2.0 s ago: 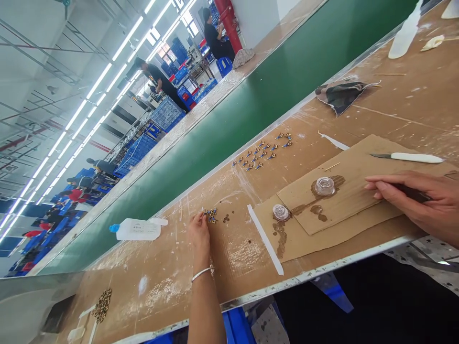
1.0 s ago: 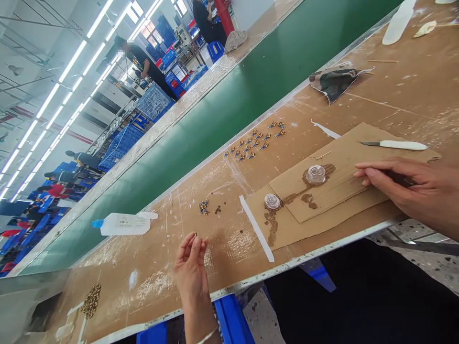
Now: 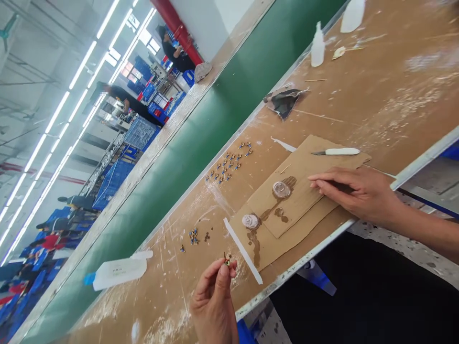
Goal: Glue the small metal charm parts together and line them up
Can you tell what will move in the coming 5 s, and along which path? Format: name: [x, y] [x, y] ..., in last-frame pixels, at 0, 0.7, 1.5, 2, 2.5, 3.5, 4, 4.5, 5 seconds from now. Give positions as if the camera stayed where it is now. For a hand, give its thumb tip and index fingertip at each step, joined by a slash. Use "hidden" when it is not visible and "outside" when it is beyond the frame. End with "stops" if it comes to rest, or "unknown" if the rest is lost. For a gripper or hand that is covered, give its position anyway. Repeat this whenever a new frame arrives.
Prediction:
white-handled knife: [337, 152] [337, 152] [334, 143] [338, 150] [344, 160] [306, 323] outside outside outside
small metal charm: [227, 259] [261, 199] [263, 301] [264, 305] [269, 306] [305, 324] [313, 340] outside outside
left hand: [227, 268]/[220, 262] [261, 199]/[248, 201] [264, 309]/[258, 310] [267, 316]/[260, 313] [274, 320]/[263, 307] [308, 336]/[294, 319] outside/[305, 336] outside outside
right hand: [319, 183]/[310, 182] [329, 175]/[315, 172] [326, 148]/[325, 146] unknown

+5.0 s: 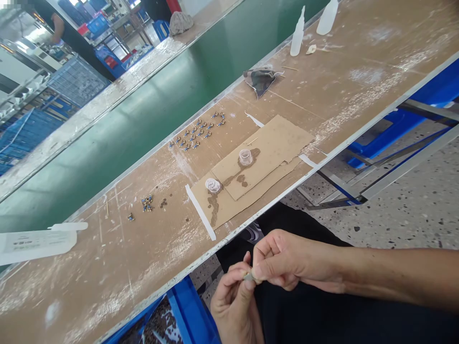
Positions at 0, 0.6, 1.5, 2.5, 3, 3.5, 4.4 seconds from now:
white-handled knife: [251, 276] [244, 250] [244, 278] [240, 264] [255, 252] [242, 257] [250, 246]
small metal charm: [246, 274] [233, 268] [240, 275] [233, 269] [240, 274] [233, 271] [238, 270]
left hand: [253, 283]/[242, 279] [233, 270]/[227, 270] [245, 282]/[236, 280] [231, 269]/[229, 264] [237, 275]/[241, 275] [231, 272]/[233, 267] [239, 272]/[227, 272]
right hand: [255, 271]/[270, 270] [245, 253]/[258, 259] [250, 279]/[268, 277] [240, 263]/[250, 268] [244, 268]/[255, 272] [241, 254]/[256, 259] [236, 268]/[248, 269]

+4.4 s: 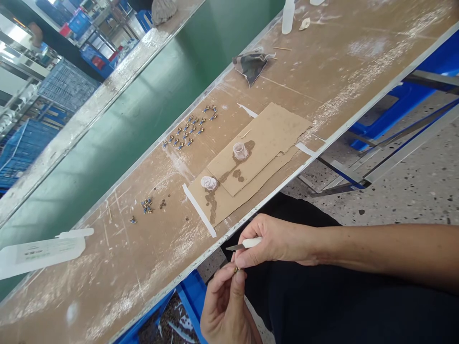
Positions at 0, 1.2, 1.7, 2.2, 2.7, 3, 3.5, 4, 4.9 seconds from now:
white-handled knife: [247, 244] [246, 242] [245, 233] [247, 250] [245, 233] [245, 242] [244, 238] [245, 235] [234, 244]
small metal charm: [237, 269] [233, 265] [233, 268] [237, 271] [234, 274] [233, 269] [229, 266] [234, 265] [225, 261]
left hand: [238, 270]/[226, 271] [232, 269]/[225, 265] [231, 269]/[231, 262] [233, 271]/[232, 269] [234, 276]/[231, 273] [231, 273]/[228, 271] [227, 268]/[229, 264] [231, 270]/[226, 269] [220, 265]/[222, 266]
right hand: [233, 268]/[247, 267] [241, 267]/[234, 267] [233, 257]/[237, 262] [240, 271]/[239, 271] [237, 255]/[242, 257] [239, 268]/[233, 268] [236, 264]/[236, 261] [233, 261]/[238, 264] [236, 246]/[246, 265]

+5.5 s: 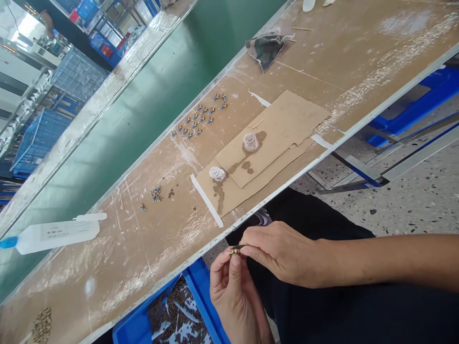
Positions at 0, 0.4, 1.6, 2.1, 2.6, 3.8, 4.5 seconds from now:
white-handled knife: [241, 247] [241, 247] [241, 247] [248, 243] [281, 144] [302, 89] [302, 89]
small metal charm: [235, 251] [235, 251] [233, 251] [234, 251] [237, 240] [232, 143] [233, 140]
left hand: [234, 257]/[228, 257] [234, 255]/[228, 255] [232, 254]/[227, 255] [231, 253]/[228, 253] [236, 243]/[228, 244] [249, 127]/[238, 136] [251, 126]/[242, 133]
right hand: [243, 250]/[255, 261] [242, 249]/[260, 259] [242, 248]/[253, 262] [243, 247]/[259, 259] [282, 144]/[272, 157] [299, 80]/[292, 85] [301, 78]/[294, 84]

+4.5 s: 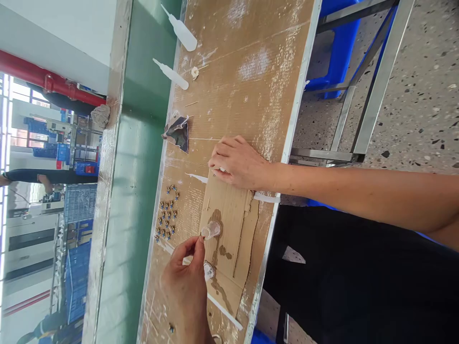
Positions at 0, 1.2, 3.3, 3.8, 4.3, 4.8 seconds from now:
white-handled knife: [222, 169] [223, 168] [220, 181] [222, 179] [222, 178] [217, 187]
small metal charm: [202, 237] [192, 257] [172, 267] stops
left hand: [201, 240]/[200, 243] [187, 264]/[183, 265] unknown
right hand: [214, 167]/[214, 168] [215, 169]/[214, 171] [213, 180]/[216, 176] [215, 179]/[216, 173] [215, 177]/[215, 172] [214, 183]/[202, 178]

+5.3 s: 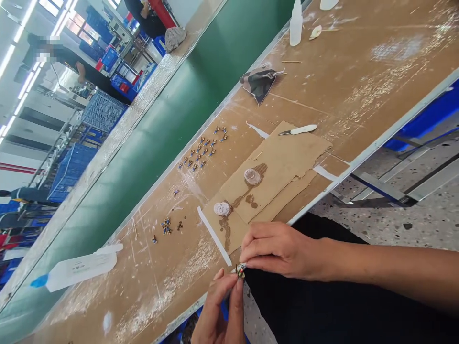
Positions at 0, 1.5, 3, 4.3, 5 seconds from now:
small metal charm: [240, 271] [199, 175] [205, 172] stops
left hand: [233, 293]/[234, 279] [196, 173]/[196, 177] [173, 215]/[176, 219] [199, 254]/[204, 249] [176, 204]/[176, 207]
right hand: [248, 267]/[242, 267] [269, 200]/[254, 197] [267, 200]/[255, 199] stops

